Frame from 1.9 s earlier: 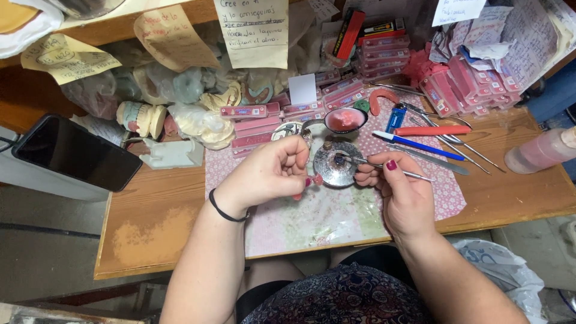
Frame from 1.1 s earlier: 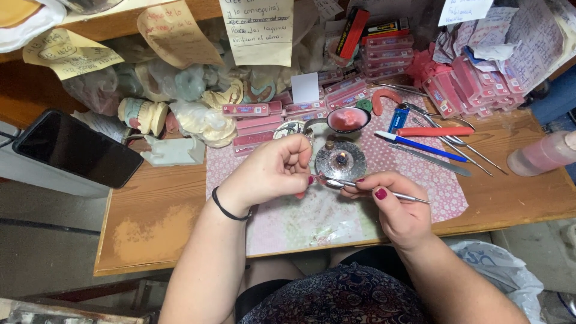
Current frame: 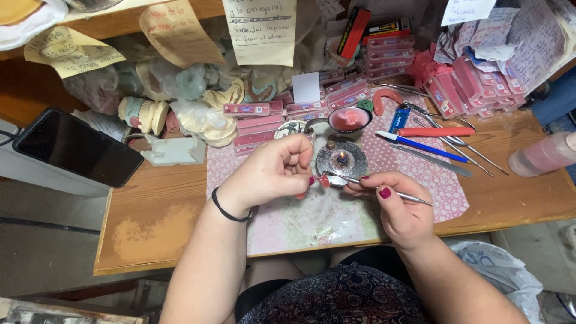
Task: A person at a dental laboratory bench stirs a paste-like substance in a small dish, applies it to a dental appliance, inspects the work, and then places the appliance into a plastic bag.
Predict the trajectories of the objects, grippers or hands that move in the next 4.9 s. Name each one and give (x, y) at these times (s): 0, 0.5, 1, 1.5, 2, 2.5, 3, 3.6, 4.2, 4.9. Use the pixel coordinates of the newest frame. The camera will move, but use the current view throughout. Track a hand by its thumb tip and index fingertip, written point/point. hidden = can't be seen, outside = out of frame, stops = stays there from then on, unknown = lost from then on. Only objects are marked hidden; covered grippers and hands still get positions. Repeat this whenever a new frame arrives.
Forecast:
metal wax spatula: (379, 189) (377, 193) (375, 198) (375, 195) (394, 170) (412, 142) (422, 167) (393, 181) stops
thin wire piece with red wax ends: (320, 181) (318, 180) (317, 178) (317, 178) (315, 174) (311, 168) (281, 166) (251, 189) (241, 197) (262, 186)
teal dental model: hidden hidden hidden hidden hidden (265, 189) (265, 189) (265, 189) (251, 197) (266, 185)
left hand: (307, 183)/(308, 167) (306, 181)/(306, 166) (305, 179)/(306, 164) (304, 180)/(304, 165) (304, 177)/(300, 164) (299, 172)/(293, 158) (274, 165)/(263, 158) (249, 200)/(230, 180) (238, 201)/(244, 185) (252, 191)/(253, 189)
right hand: (381, 187)/(363, 182) (380, 193)/(364, 188) (373, 198)/(360, 193) (373, 196)/(359, 189) (389, 161)/(372, 157) (407, 139)/(403, 133) (433, 211)/(409, 143) (310, 220)/(306, 214) (259, 199)/(261, 193) (289, 202)/(276, 181)

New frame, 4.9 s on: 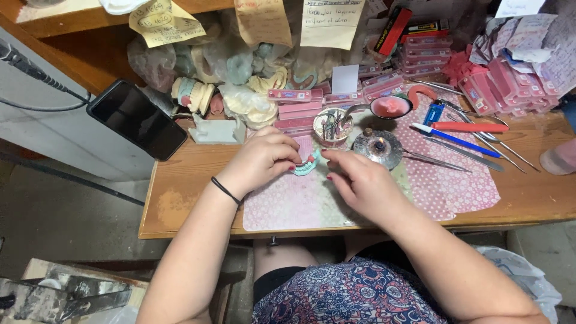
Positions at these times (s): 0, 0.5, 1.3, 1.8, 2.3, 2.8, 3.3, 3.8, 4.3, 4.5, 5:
thin wire piece with red wax ends: (307, 160) (309, 161) (298, 178) (305, 194) (309, 195) (320, 214) (327, 211) (327, 209) (329, 211) (327, 200) (329, 179)
teal dental model: (306, 163) (308, 163) (296, 172) (303, 188) (309, 190) (320, 213) (327, 220) (326, 217) (327, 219) (328, 201) (328, 177)
plastic alcohol torch bottle: (560, 158) (560, 158) (560, 158) (560, 158) (560, 158) (560, 158) (560, 158) (560, 158) (560, 158) (560, 158) outside
left hand: (295, 166)/(297, 163) (295, 169)/(304, 163) (299, 184)/(300, 176) (296, 204)/(294, 176) (319, 215)/(297, 167) (309, 219)/(322, 176) (322, 220)/(340, 179) (323, 221)/(340, 182) (323, 222)/(339, 180) (328, 211)/(329, 174) (335, 200)/(316, 151)
right hand: (332, 176)/(323, 154) (327, 177)/(320, 163) (318, 186)/(310, 176) (320, 203)/(314, 154) (318, 204)/(325, 166) (328, 209)/(319, 180) (324, 211)/(323, 202) (327, 211)/(324, 198) (334, 207)/(330, 199) (383, 192)/(392, 154) (551, 156)/outside

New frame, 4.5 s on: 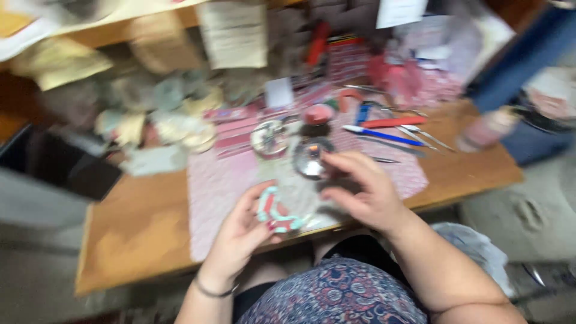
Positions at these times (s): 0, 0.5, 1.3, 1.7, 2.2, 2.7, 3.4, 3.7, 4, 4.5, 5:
thin wire piece with red wax ends: (274, 212) (273, 191) (263, 182) (261, 183) (261, 182) (261, 190) (259, 186) (259, 186) (257, 187) (254, 185) (254, 182)
teal dental model: (276, 212) (274, 188) (261, 177) (259, 179) (259, 178) (259, 184) (257, 182) (258, 182) (256, 182) (254, 182) (252, 181)
plastic alcohol torch bottle: (486, 130) (489, 129) (293, 206) (290, 208) (287, 212) (287, 209) (296, 204) (302, 195) (307, 193) (303, 201) (300, 205)
left hand: (274, 223)/(273, 185) (281, 211)/(257, 165) (273, 193)/(238, 179) (271, 192)/(237, 183) (270, 193)/(235, 179) (271, 195)/(237, 187) (269, 195)/(232, 178) (271, 197)/(231, 176) (272, 199)/(230, 167) (270, 197)/(228, 169) (271, 196)/(227, 181)
right hand: (323, 195)/(324, 157) (464, 136)/(502, 127) (283, 229)/(295, 189) (280, 227)/(289, 192) (281, 230)/(288, 194) (279, 235)/(286, 196) (290, 221)/(298, 189) (293, 212)/(305, 181) (298, 213)/(310, 179) (291, 223)/(304, 181) (290, 224)/(302, 185)

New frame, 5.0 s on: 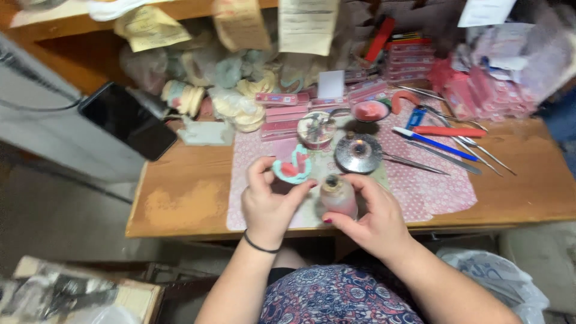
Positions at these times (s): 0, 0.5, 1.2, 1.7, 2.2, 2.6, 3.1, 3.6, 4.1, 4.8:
thin wire piece with red wax ends: (294, 168) (293, 173) (235, 292) outside hidden hidden hidden hidden hidden hidden
teal dental model: (292, 167) (296, 170) (226, 302) outside outside outside hidden hidden hidden outside
plastic alcohol torch bottle: (337, 198) (561, 157) hidden hidden hidden hidden hidden hidden hidden hidden
clear plastic bag: (104, 318) (104, 318) (104, 318) outside outside outside outside outside outside outside
left hand: (308, 185)/(270, 162) (303, 189)/(275, 156) outside/(212, 269) outside outside outside outside outside outside outside
right hand: (323, 215)/(342, 179) (538, 162)/(568, 148) (277, 288)/(256, 267) outside outside outside outside outside outside outside

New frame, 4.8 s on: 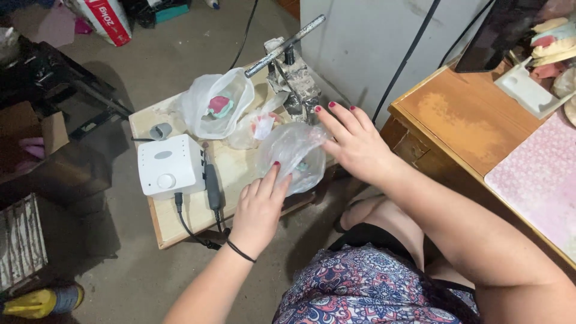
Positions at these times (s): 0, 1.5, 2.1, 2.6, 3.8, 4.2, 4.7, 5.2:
teal dental model: (301, 168) hidden outside (569, 136) hidden hidden hidden hidden
clear plastic bag: (292, 157) outside outside outside (545, 166) (547, 165) (524, 161) (531, 158)
left hand: (276, 203)/(286, 178) (573, 107)/(575, 111) (506, 170)/(491, 165) (487, 173)/(462, 168) (530, 132)/(508, 123) (512, 135)/(501, 143) (508, 133)/(489, 126) (497, 125)/(486, 119)
right hand: (326, 137)/(324, 138) outside outside outside (522, 112)/(516, 116) (495, 120)/(499, 118) (490, 150)/(498, 126) (504, 139)/(510, 125)

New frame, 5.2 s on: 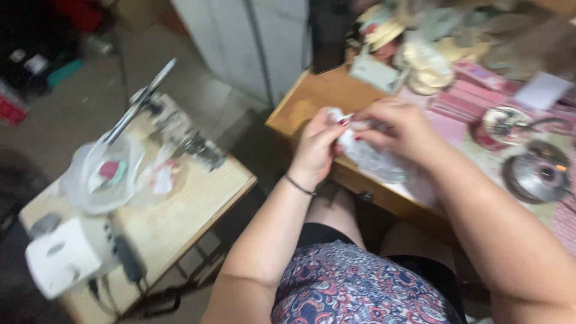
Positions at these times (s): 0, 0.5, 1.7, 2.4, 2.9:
clear plastic bag: (369, 153) (363, 151) (374, 138) (420, 137) (493, 157)
left hand: (348, 122)/(340, 119) (334, 152)/(335, 148) (346, 174)/(354, 176) (401, 196)/(398, 190) (516, 245)/(512, 172)
right hand: (355, 135)/(354, 121) (342, 104)/(348, 102) (354, 162)/(355, 126) (375, 170)/(392, 117) outside

